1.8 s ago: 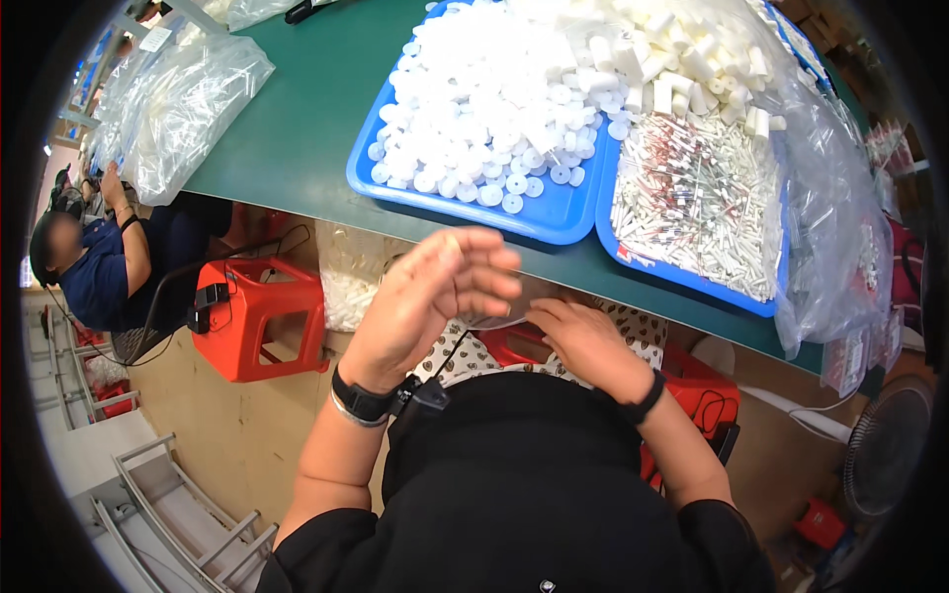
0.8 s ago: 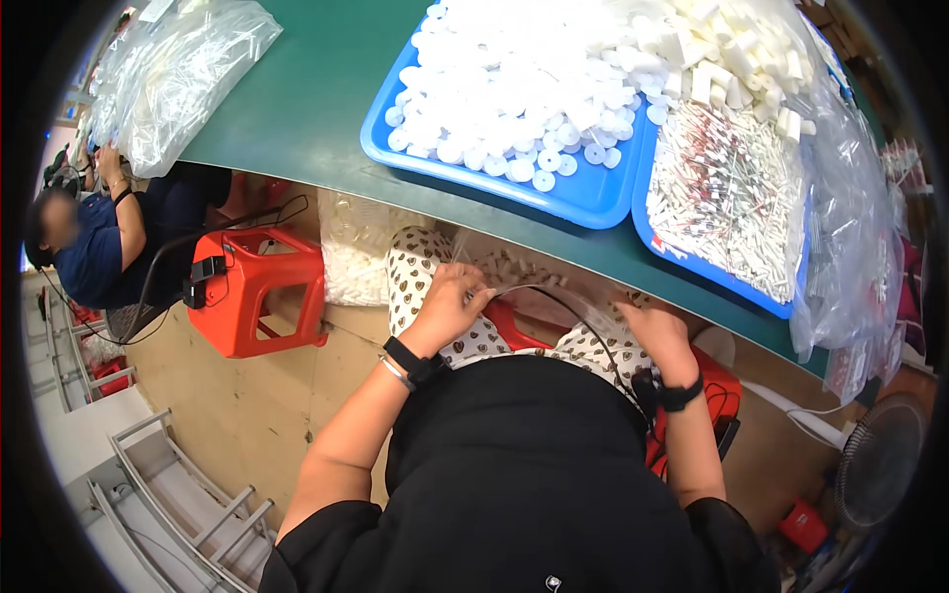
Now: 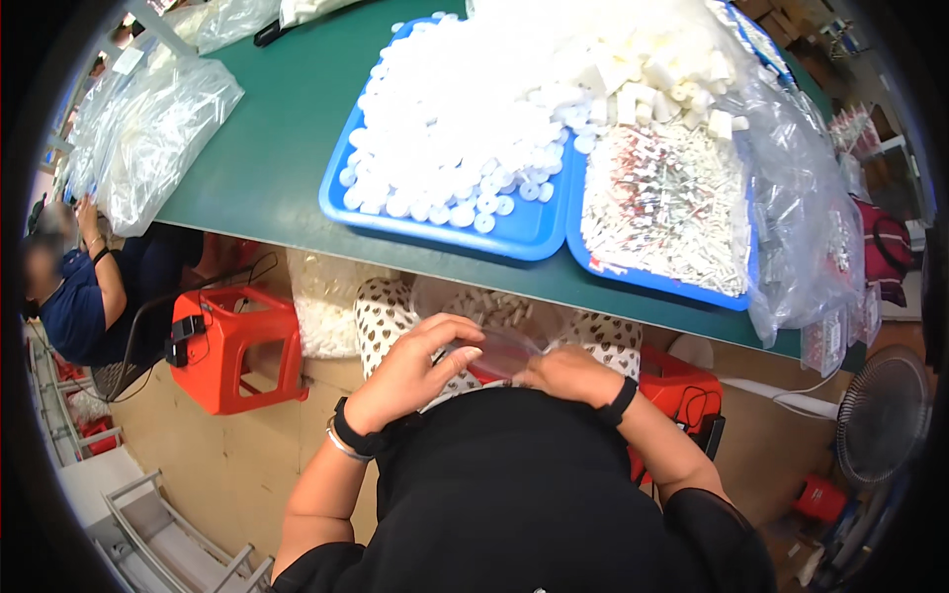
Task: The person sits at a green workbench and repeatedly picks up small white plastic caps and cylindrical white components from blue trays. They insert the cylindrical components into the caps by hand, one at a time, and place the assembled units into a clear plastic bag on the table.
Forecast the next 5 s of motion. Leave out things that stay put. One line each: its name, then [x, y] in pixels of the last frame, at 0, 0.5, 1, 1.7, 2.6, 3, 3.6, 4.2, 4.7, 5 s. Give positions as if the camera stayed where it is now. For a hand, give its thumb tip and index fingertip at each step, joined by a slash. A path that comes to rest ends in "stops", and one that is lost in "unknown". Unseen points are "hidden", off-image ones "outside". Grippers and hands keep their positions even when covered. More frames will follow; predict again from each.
clear plastic bag of assembled units: [497, 320] [440, 299] stops
round white plastic cap: hidden hidden [444, 191] [528, 297] [521, 298] [526, 303] [528, 310] [552, 319] [540, 299] [534, 297]
small white connector with wires: hidden hidden [696, 209] [567, 306] [554, 316] [557, 320] [560, 326] [560, 320] [551, 305] [546, 303]
left hand: [474, 354]/[476, 339] [461, 212]/[464, 185] [444, 199]/[446, 174] [505, 281]/[521, 278] [500, 288]/[527, 286] [511, 295]/[531, 290] [514, 300]/[537, 297] [541, 312]/[561, 308] [522, 288]/[548, 287] [516, 286]/[545, 285]
right hand: [524, 377]/[528, 360] [693, 236]/[688, 221] [706, 223]/[711, 219] [576, 311]/[575, 299] [566, 326]/[572, 319] [569, 328]/[580, 331] [569, 330]/[578, 339] [572, 329]/[577, 337] [593, 284]/[598, 283] [625, 248]/[617, 238]

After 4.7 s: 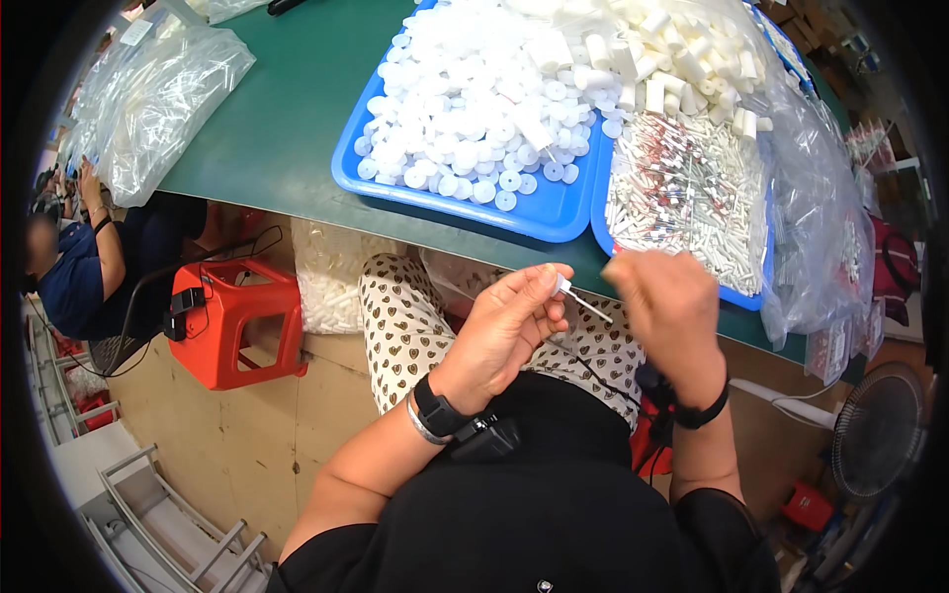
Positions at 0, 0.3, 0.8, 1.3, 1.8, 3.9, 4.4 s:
round white plastic cap: [559, 283] [553, 281] [503, 258] [520, 255] [561, 283] [553, 263] [568, 299]
small white connector with wires: [571, 291] [565, 288] [516, 265] [533, 261] [572, 287] [563, 274] [575, 309]
thin white wire sleeve: hidden hidden [637, 251] [597, 284] [584, 292] [583, 293] [587, 330]
white plastic cylinder: hidden hidden hidden hidden hidden [740, 139] [588, 310]
left hand: [542, 270]/[568, 272] [536, 269]/[564, 270] [485, 249]/[516, 240] [506, 252]/[529, 238] [555, 287]/[568, 261] [540, 256]/[568, 251] [556, 293]/[576, 285]
right hand: [615, 272]/[621, 272] [648, 238]/[640, 227] [639, 254]/[641, 246] [609, 296]/[613, 288] [593, 276]/[573, 305] [724, 156]/[734, 154] [596, 308]/[585, 305]

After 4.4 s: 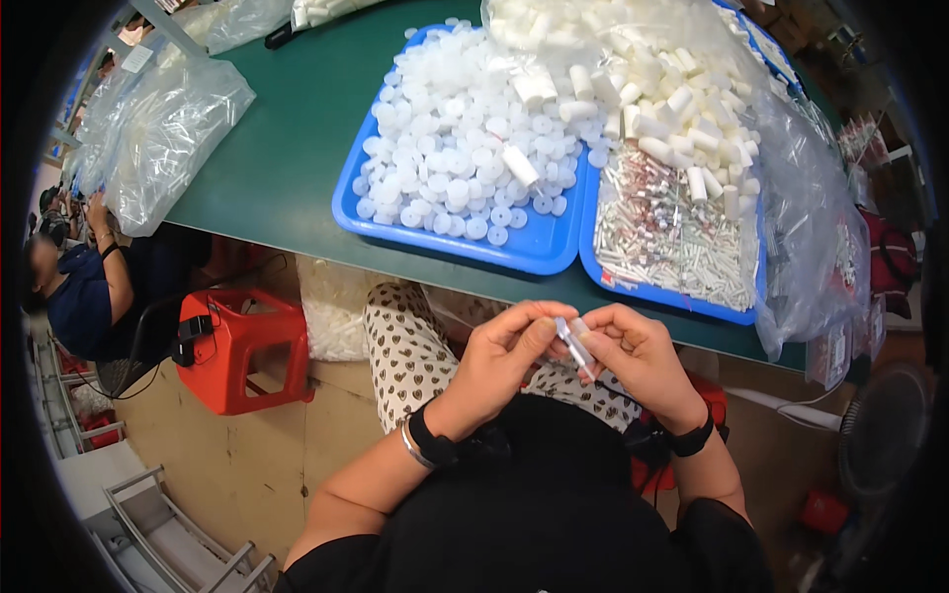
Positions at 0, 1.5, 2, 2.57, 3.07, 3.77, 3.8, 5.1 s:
clear plastic bag of assembled units: [463, 314] [463, 314] [463, 314] [463, 314] [463, 314] [463, 314] [463, 314] [507, 323]
round white plastic cap: [560, 326] [531, 325] [526, 334] [532, 336] [518, 344] [506, 332] [510, 333] hidden
small white connector with wires: [568, 335] [591, 337] [580, 329] hidden hidden hidden hidden hidden
white plastic cylinder: [581, 335] [560, 331] [550, 331] [554, 340] [532, 348] [524, 340] [526, 341] hidden
left hand: [549, 321]/[568, 312] [553, 311]/[571, 318] [558, 331]/[561, 318] [540, 316]/[571, 288] [513, 319]/[550, 302] [487, 313]/[538, 307] [487, 314]/[539, 309] [501, 323]/[510, 319]
right hand: [588, 333]/[578, 331] [610, 359]/[616, 331] [584, 349]/[591, 326] [549, 354]/[552, 324] [530, 359]/[533, 331] [518, 348]/[520, 331] [518, 347]/[520, 332] [550, 349]/[558, 338]

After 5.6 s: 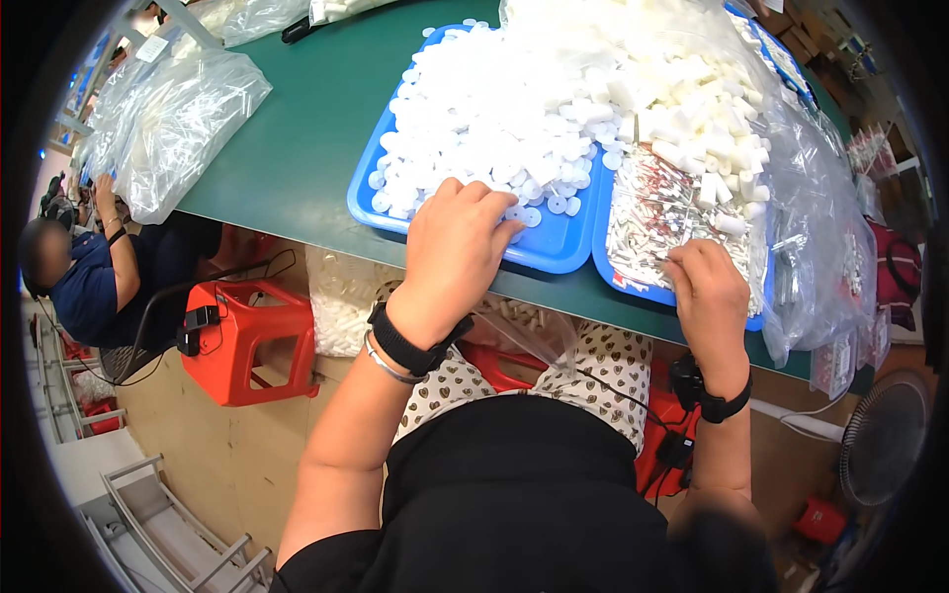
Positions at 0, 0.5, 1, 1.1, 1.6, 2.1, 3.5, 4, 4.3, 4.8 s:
round white plastic cap: hidden [515, 200] [549, 303] [547, 302] [552, 306] [566, 314] [523, 288] [529, 287] [537, 290] [559, 308]
small white connector with wires: hidden [670, 241] [587, 311] [589, 309] [585, 317] [575, 317] [535, 294] [540, 292] [548, 294] [569, 313]
left hand: [510, 228]/[510, 203] [518, 216]/[517, 199] [530, 286]/[557, 284] [527, 288]/[554, 285] [543, 306]/[555, 292] [552, 312]/[577, 307] [511, 287]/[525, 268] [517, 286]/[534, 273] [531, 292]/[547, 275] [548, 310]/[563, 290]
right hand: [674, 269]/[680, 260] [679, 258]/[684, 250] [607, 321]/[610, 317] [608, 321]/[611, 316] [607, 327]/[610, 320] [586, 330]/[588, 320] [592, 329]/[597, 307] [602, 322]/[607, 309] [599, 322]/[603, 310] [619, 301]/[613, 291]

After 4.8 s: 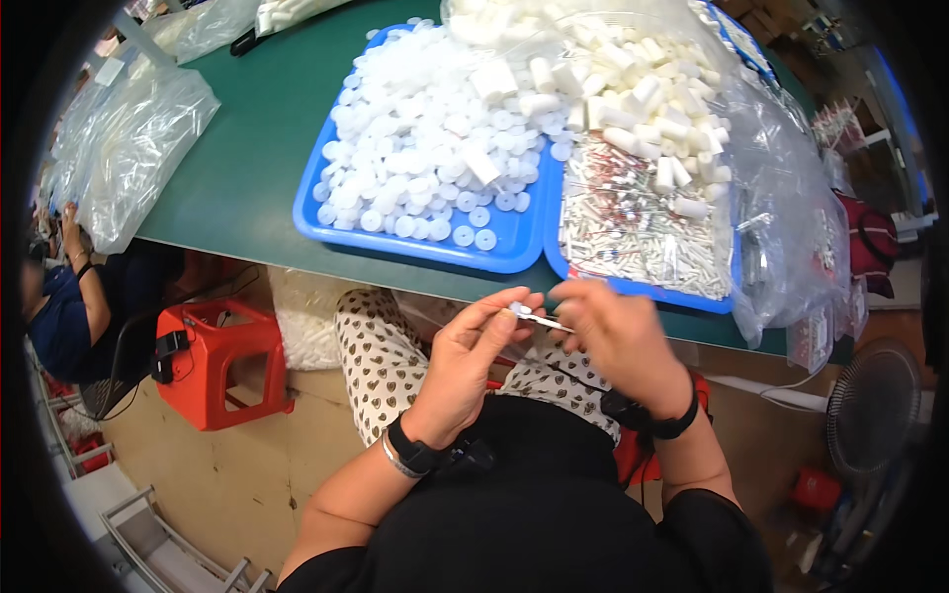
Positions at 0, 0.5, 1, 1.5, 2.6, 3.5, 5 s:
round white plastic cap: [516, 308] [510, 307] [530, 323] [538, 327] [480, 333] [502, 347] [479, 340]
small white connector with wires: [526, 313] [520, 313] [538, 330] [545, 337] [540, 333] hidden hidden
thin white wire sleeve: [549, 323] [544, 328] [561, 351] hidden hidden hidden hidden
white plastic cylinder: [691, 208] [692, 213] [559, 332] [550, 346] [509, 332] [520, 345] [496, 346]
left hand: [504, 311]/[520, 289] [499, 307]/[521, 292] [519, 324]/[540, 313] [536, 344]/[545, 307] [504, 320]/[514, 314] [531, 350]/[543, 301] [462, 321]/[505, 314]
right hand: [577, 297]/[571, 287] [689, 234]/[694, 208] [558, 351]/[564, 335] [560, 349]/[564, 336] [550, 357]/[555, 328] [527, 358]/[523, 336] [492, 355]/[490, 342]

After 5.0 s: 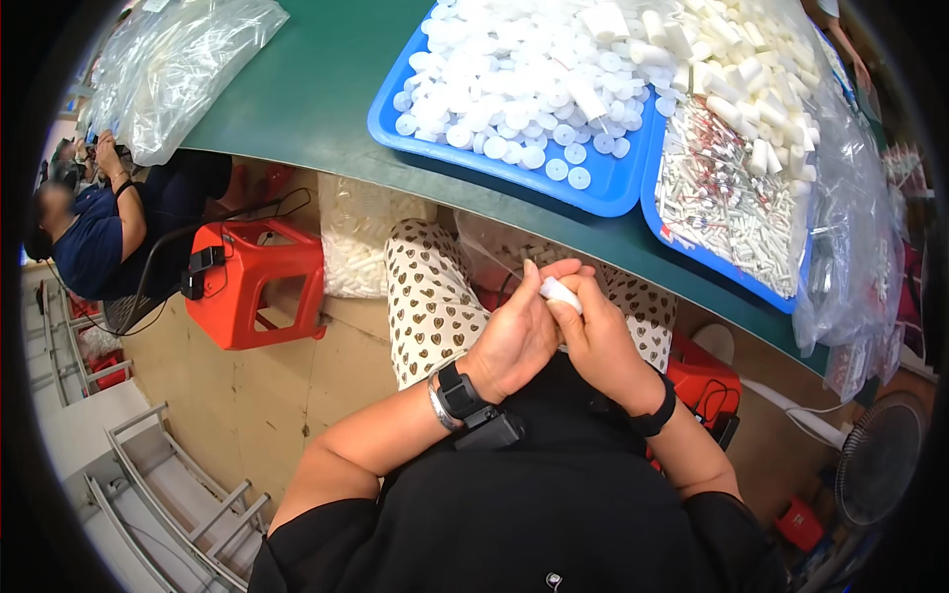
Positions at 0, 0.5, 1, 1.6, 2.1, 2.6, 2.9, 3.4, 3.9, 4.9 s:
round white plastic cap: hidden hidden hidden hidden hidden hidden [599, 235] [584, 249] [590, 257] [588, 265]
small white connector with wires: hidden hidden hidden hidden hidden [720, 212] [661, 259] [625, 275] [623, 278] [599, 274]
left hand: [533, 262]/[578, 263] [525, 260]/[565, 261] [521, 264]/[544, 274] [562, 181]/[570, 160] [567, 174]/[561, 156] [581, 154]/[582, 132] [582, 212]/[608, 211] [559, 233]/[586, 227] [578, 253]/[592, 239] [570, 255]/[593, 254]
right hand: [558, 304]/[558, 290] [570, 279]/[542, 310] [556, 274]/[560, 256] [716, 242]/[714, 234] [706, 229]/[712, 226] [718, 222]/[727, 214] [672, 273]/[685, 265] [642, 291]/[648, 279] [642, 292]/[647, 280] [593, 128]/[611, 106]

